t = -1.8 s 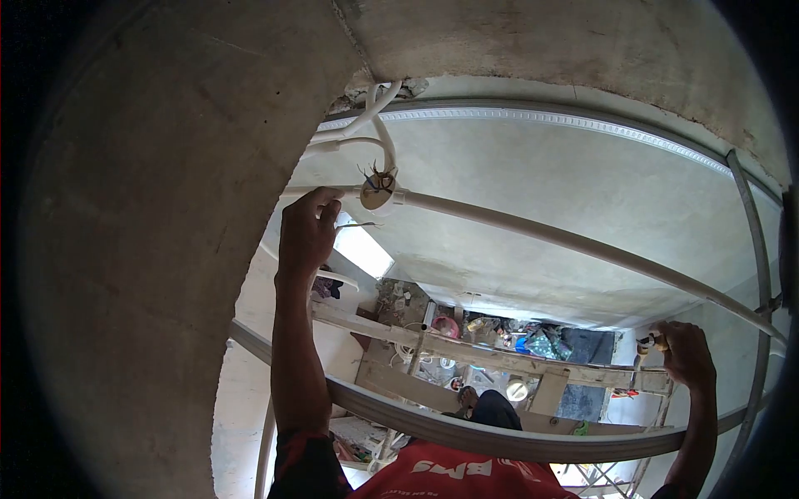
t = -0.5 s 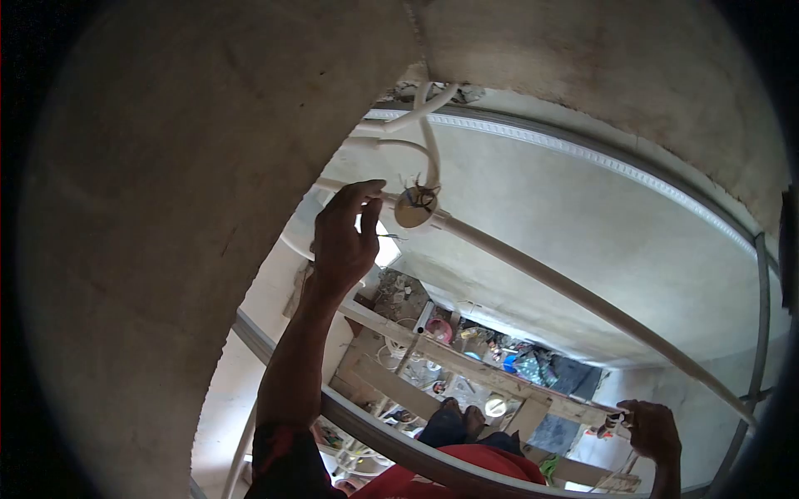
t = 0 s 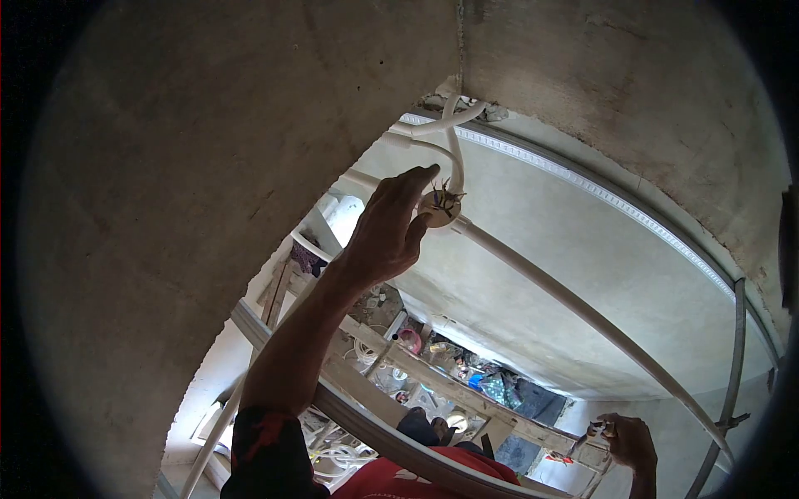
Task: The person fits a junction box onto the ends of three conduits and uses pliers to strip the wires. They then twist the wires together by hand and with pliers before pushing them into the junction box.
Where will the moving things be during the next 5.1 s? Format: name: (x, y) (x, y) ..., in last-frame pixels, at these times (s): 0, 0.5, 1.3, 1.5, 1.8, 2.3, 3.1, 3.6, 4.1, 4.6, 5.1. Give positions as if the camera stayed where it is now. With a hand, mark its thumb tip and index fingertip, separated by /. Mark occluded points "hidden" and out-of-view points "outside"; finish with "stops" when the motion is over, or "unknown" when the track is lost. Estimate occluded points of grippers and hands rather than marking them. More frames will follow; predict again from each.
left hand: (425, 211)/(436, 170) (420, 211)/(426, 187) (402, 216)/(423, 190) (413, 217)/(428, 170) (422, 227)/(439, 178) (418, 222)/(435, 193) (426, 206)/(435, 196) (426, 203)/(427, 200) (421, 215)/(423, 211) (410, 213)/(425, 213) (411, 210)/(424, 202)

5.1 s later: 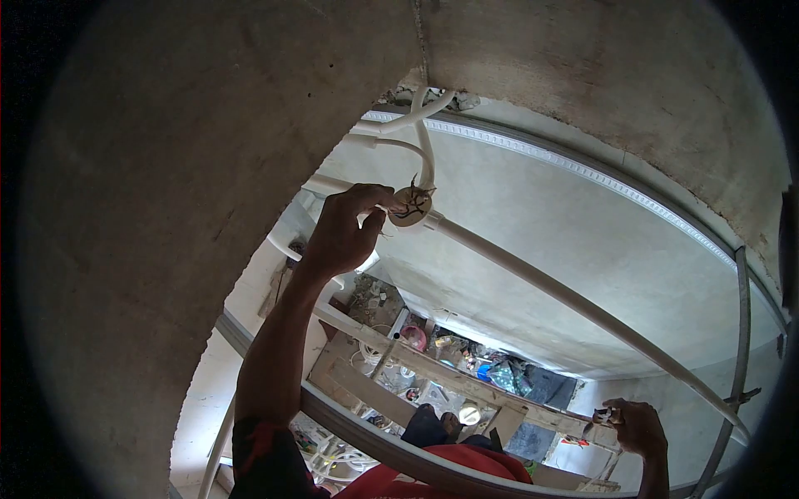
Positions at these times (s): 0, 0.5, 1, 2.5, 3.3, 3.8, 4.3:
left hand: (380, 210)/(393, 201) (387, 215)/(393, 201) (391, 200)/(394, 196) (373, 178)/(375, 167) (396, 209)/(403, 197) (384, 219)/(406, 214) (386, 217)/(404, 216)

